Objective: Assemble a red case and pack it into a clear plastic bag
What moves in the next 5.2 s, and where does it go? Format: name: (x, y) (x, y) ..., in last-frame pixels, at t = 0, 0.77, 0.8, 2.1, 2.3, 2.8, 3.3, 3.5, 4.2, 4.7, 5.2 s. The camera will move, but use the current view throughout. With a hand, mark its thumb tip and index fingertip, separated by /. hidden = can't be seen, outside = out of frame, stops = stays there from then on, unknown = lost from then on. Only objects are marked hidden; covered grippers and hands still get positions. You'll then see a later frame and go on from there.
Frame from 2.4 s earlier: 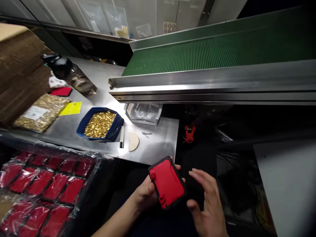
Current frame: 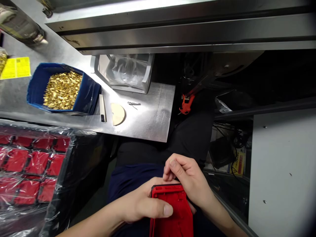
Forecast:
red case with black trim: (171, 212) (173, 209) (173, 209) (170, 207) (169, 208) (170, 207) (170, 206) (170, 205) (170, 208) (171, 216) (172, 217)
left hand: (176, 214)/(194, 218) (177, 213)/(194, 214) (177, 212)/(194, 212) (173, 208)/(190, 201) (172, 207)/(188, 202) (171, 207)/(188, 202) (168, 204)/(189, 190) (168, 202)/(188, 188) (175, 206)/(190, 196) (185, 219)/(189, 213) (187, 221)/(188, 217)
right hand: (168, 160)/(165, 176) (171, 159)/(168, 179) (171, 158)/(169, 178) (173, 155)/(172, 176) (172, 157)/(168, 176) (176, 158)/(171, 176) (194, 163)/(185, 177) (199, 159)/(189, 168) (168, 163)/(165, 164) (162, 184)/(164, 190) (162, 184)/(164, 189)

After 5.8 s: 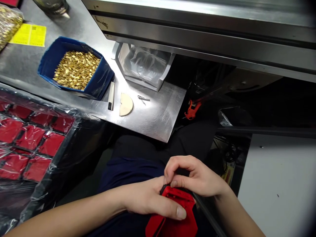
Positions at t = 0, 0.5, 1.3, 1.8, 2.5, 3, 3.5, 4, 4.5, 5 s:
red case with black trim: (173, 214) (172, 213) (171, 207) (161, 207) (158, 211) (163, 211) (162, 210) (161, 207) (151, 187) (147, 185)
metal nail clipper: (144, 99) (144, 99) (144, 99) (144, 99) (144, 99) (144, 99) (144, 99) (144, 99) (144, 99) (155, 109)
left hand: (189, 222)/(187, 216) (188, 218)/(187, 214) (179, 212)/(190, 204) (162, 211)/(185, 201) (156, 213)/(185, 203) (165, 211)/(188, 204) (166, 207)/(186, 205) (164, 203)/(185, 202) (151, 162)/(168, 159) (137, 173)/(160, 155)
right hand: (170, 184)/(168, 184) (169, 181)/(167, 186) (176, 180)/(164, 179) (183, 169)/(175, 171) (172, 181)/(169, 182) (179, 183)/(180, 188) (175, 184)/(175, 184) (177, 183)/(173, 182) (163, 120)/(160, 119) (155, 114)/(156, 111)

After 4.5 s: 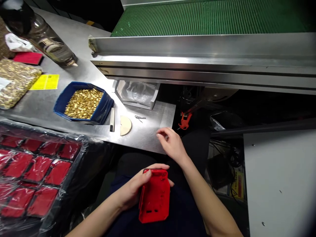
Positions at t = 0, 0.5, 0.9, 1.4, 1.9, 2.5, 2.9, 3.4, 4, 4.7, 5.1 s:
red case with black trim: (155, 196) (151, 194) (157, 195) (161, 192) (159, 192) (159, 191) (158, 194) (158, 194) (158, 194) (161, 183) (163, 178)
metal nail clipper: (140, 118) (152, 125) (165, 147) (164, 174) (158, 176) (164, 171) (157, 174) (157, 175) (162, 135) (154, 131) (154, 131)
left hand: (151, 172)/(168, 169) (141, 183)/(160, 166) (147, 202)/(166, 167) (155, 191)/(168, 165) (157, 195)/(167, 164) (154, 181)/(166, 164) (154, 185)/(171, 170) (155, 186)/(172, 173) (151, 186)/(169, 170) (165, 170)/(163, 165) (161, 156)/(168, 157)
right hand: (159, 134)/(157, 134) (152, 130)/(153, 127) (168, 151)/(165, 146) (170, 182)/(166, 174) (164, 184)/(159, 177) (171, 180)/(165, 170) (166, 180)/(158, 172) (167, 180)/(159, 171) (163, 139)/(163, 132) (166, 209)/(166, 198) (164, 199)/(168, 198)

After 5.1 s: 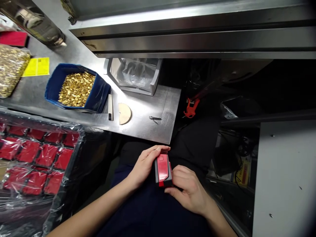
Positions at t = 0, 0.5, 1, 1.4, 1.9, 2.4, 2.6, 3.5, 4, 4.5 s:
red case with black trim: (163, 170) (165, 172) (163, 176) (163, 180) (165, 181) (162, 180) (163, 181) (163, 158) (164, 163) (161, 154)
left hand: (161, 147)/(170, 148) (158, 153)/(170, 150) (158, 153)/(171, 161) (165, 161)/(173, 165) (170, 172)/(175, 167) (154, 152)/(173, 168) (169, 170)/(174, 167) (164, 163)/(167, 149) (164, 159)/(169, 154) (167, 164)/(159, 135)
right hand: (164, 191)/(168, 190) (168, 179)/(167, 185) (161, 181)/(161, 187) (167, 172)/(167, 187) (171, 168)/(170, 187) (167, 174)/(170, 192) (167, 173)/(167, 190) (163, 170)/(162, 176) (174, 153)/(166, 170) (165, 160)/(159, 160)

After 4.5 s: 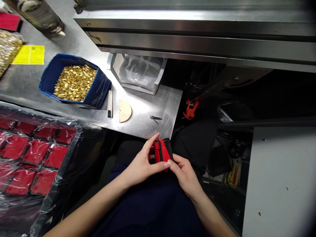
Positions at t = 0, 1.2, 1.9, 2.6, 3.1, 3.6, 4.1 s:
red case with black trim: (162, 153) (131, 160) (139, 157) (141, 156) stops
beige half-round pad: (125, 111) (123, 109) (140, 162) (141, 161) (141, 156) (138, 157) (143, 158)
left hand: (169, 164)/(160, 135) (123, 145)/(137, 142) (134, 137)/(146, 141) (139, 137)/(147, 142) stops
right hand: (167, 160)/(160, 160) (121, 116)/(129, 106) (151, 165)/(145, 159) (157, 161)/(148, 158) (154, 159)/(145, 155) (152, 159)/(145, 157) (157, 159)/(149, 154)

